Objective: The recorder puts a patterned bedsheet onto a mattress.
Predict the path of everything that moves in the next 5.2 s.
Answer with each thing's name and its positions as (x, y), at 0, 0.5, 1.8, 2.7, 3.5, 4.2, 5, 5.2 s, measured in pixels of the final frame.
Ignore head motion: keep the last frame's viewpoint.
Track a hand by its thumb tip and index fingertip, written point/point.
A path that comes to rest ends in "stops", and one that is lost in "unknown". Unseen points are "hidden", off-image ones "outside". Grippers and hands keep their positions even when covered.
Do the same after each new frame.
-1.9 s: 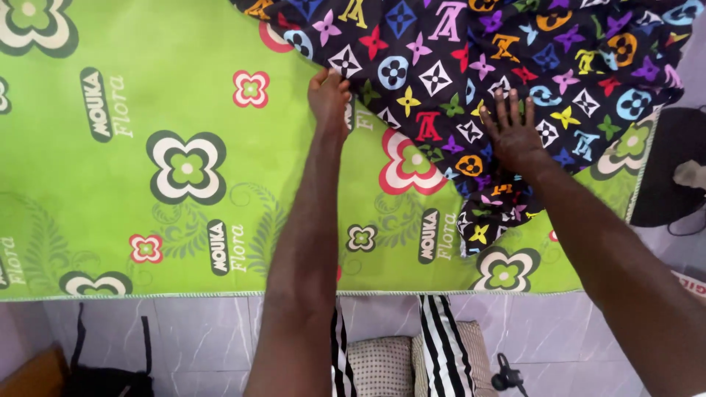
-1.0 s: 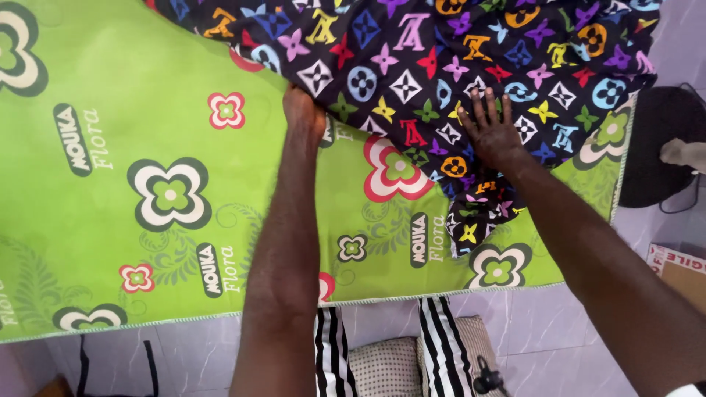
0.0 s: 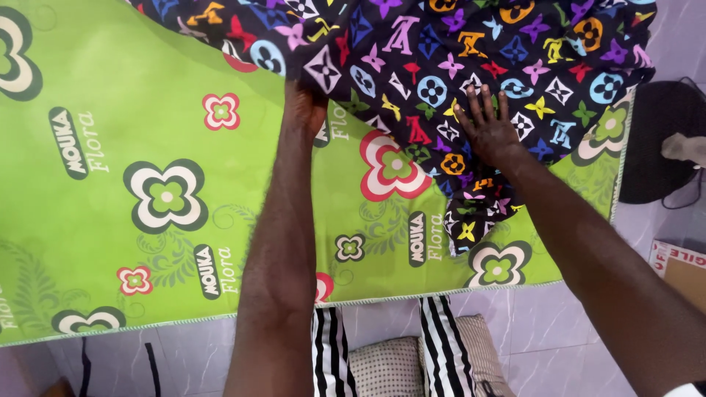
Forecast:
black bedsheet with colorful monogram pattern: (458, 68) (460, 69) (450, 85) (436, 103) (439, 102) (424, 112) (419, 108) (414, 104)
left hand: (298, 59)/(312, 48) (309, 50)/(315, 38) (292, 96)/(300, 85) (316, 153)/(303, 136) (289, 171)/(298, 141) (293, 172)/(294, 149) (299, 156)/(296, 142) (299, 159)/(296, 146)
right hand: (478, 137)/(457, 106) (476, 140)/(456, 106) (479, 132)/(455, 104) (463, 170)/(468, 144) (394, 159)/(397, 137) (423, 205)/(415, 199) (610, 186)/(598, 158) (652, 192)/(630, 165)

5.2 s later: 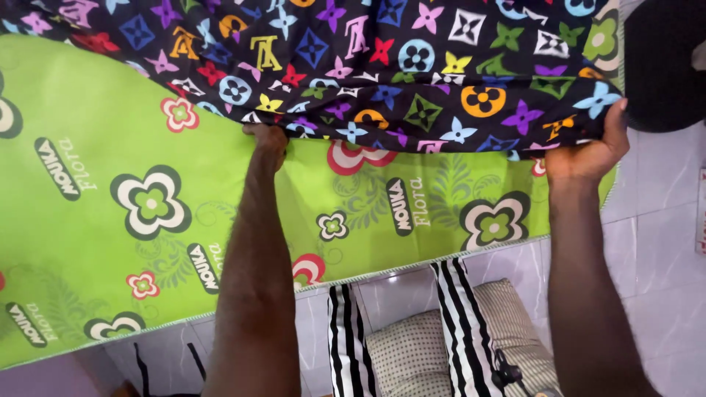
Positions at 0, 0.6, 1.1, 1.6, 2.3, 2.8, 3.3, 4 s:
black bedsheet with colorful monogram pattern: (364, 66) (356, 63) (373, 64) (350, 79) (355, 81) (360, 78) (353, 101) (328, 109)
left hand: (278, 148)/(273, 136) (256, 136)/(247, 125) (315, 173)/(306, 156) (343, 214)/(323, 205) (410, 199)/(415, 192) (427, 233)/(435, 228) (451, 236)/(452, 229) (248, 192)/(213, 158)
right hand: (624, 103)/(600, 78) (538, 123)/(535, 116) (655, 117)/(683, 110) (601, 151)/(626, 156) (500, 204)/(506, 177) (524, 213)/(523, 212) (519, 214)/(524, 206) (335, 188)/(318, 165)

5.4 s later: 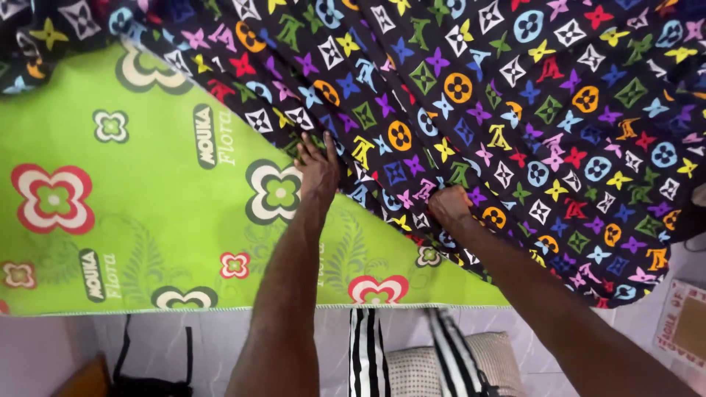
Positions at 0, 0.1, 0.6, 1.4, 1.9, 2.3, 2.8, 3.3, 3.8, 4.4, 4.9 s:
black bedsheet with colorful monogram pattern: (425, 110) (428, 110) (432, 110) (431, 114) (431, 115) (425, 121) (423, 131) (421, 142) stops
left hand: (333, 175)/(326, 132) (327, 167)/(326, 132) (334, 176)/(329, 133) (334, 183)/(327, 132) (335, 181)/(328, 132) (337, 187)/(327, 133) (334, 175)/(328, 131) (338, 188)/(326, 132) (339, 186)/(327, 131) (338, 188)/(327, 131) (332, 173)/(326, 131)

